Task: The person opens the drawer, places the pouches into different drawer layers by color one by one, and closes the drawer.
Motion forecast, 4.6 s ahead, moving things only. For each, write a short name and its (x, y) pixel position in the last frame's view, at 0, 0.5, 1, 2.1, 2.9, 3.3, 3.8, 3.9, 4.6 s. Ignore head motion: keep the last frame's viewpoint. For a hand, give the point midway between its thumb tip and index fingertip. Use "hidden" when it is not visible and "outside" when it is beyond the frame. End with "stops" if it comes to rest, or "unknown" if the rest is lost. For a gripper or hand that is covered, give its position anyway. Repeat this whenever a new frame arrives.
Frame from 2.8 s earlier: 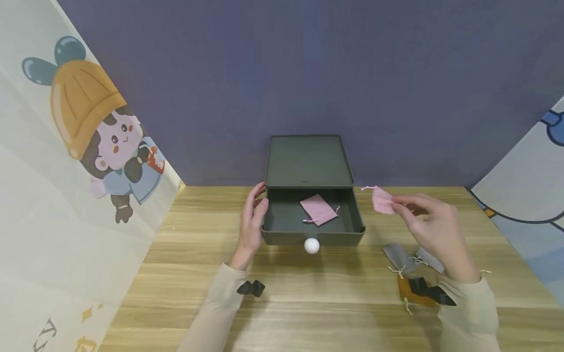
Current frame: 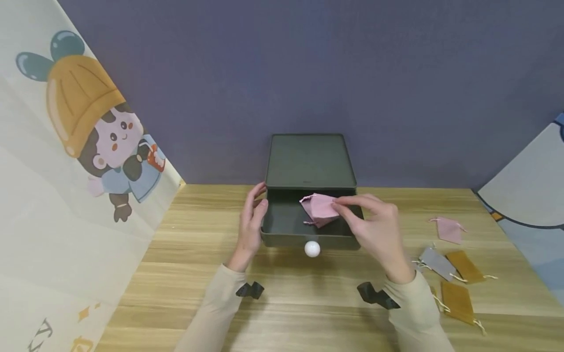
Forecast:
pink drawstring pouch: (323, 207) (322, 219) stops
right hand: (339, 206) (339, 213) (362, 212) (416, 225) (453, 231) (460, 233) (466, 233) (467, 234) (461, 237)

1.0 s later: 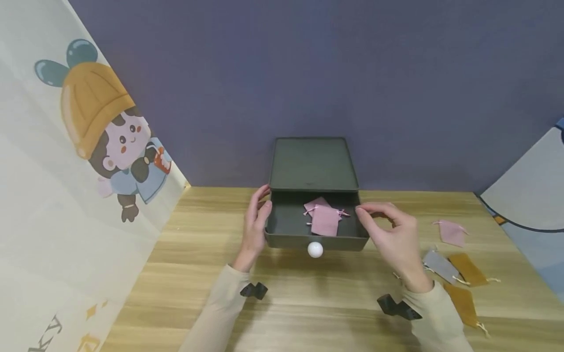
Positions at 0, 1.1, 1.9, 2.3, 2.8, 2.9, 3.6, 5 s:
right hand: (363, 213) (418, 226) (455, 233) (462, 236) (468, 236) (469, 236) (464, 239) (464, 244)

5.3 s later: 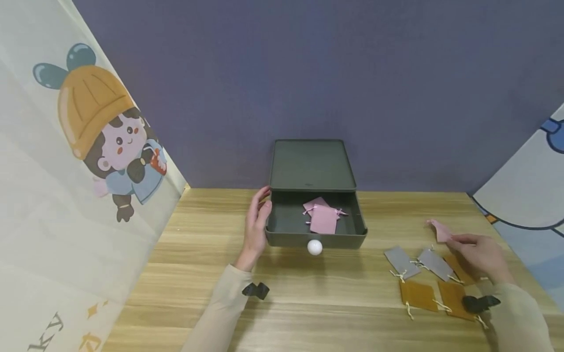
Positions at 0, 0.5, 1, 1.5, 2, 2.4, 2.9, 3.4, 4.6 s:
pink drawstring pouch: (441, 231) (436, 230) (431, 225) (428, 222) (428, 221) (425, 221) (422, 218) (415, 217) (403, 216)
right hand: (459, 242) (453, 235) (446, 230) (444, 228) (444, 228) (443, 228) (440, 227) (433, 224) (422, 226)

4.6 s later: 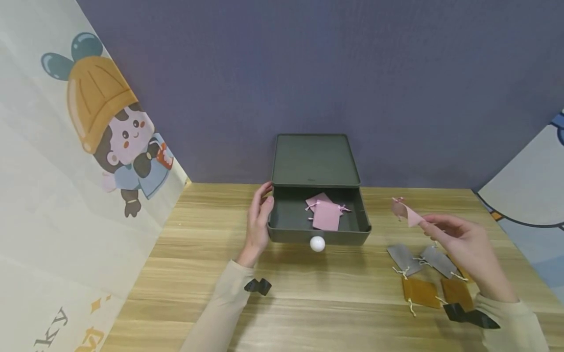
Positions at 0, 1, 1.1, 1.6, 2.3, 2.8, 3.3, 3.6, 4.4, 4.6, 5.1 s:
pink drawstring pouch: (408, 213) (396, 215) (396, 205) (391, 201) (371, 198) (358, 198) (348, 208) (339, 211) (329, 197) (324, 196) (318, 194)
right hand: (428, 223) (415, 225) (415, 213) (411, 210) (393, 207) (379, 204) (369, 215) (360, 216) (347, 201) (343, 199) (335, 195)

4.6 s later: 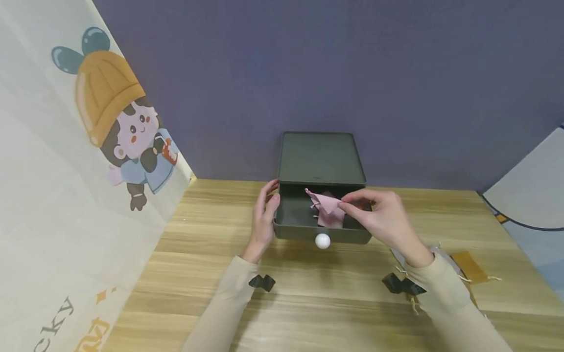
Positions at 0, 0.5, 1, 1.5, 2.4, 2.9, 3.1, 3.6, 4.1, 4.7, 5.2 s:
right hand: (345, 206) (336, 202) (331, 200) (334, 205) (341, 216) (336, 248) (329, 253) (327, 250) (328, 249) stops

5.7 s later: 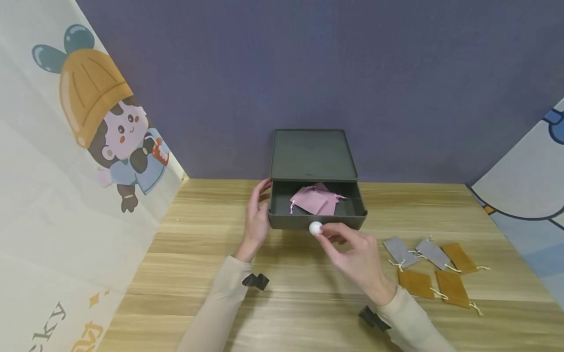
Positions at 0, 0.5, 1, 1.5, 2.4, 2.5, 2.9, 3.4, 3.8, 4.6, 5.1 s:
dark green drawer with white knob: (316, 205) (315, 204) (316, 202) (315, 200) (315, 198) (316, 198) (315, 197) (315, 195) stops
right hand: (323, 237) (321, 234) (321, 232) (320, 229) (321, 224) (321, 223) (320, 221) (319, 218) (319, 216) (320, 211) (319, 208)

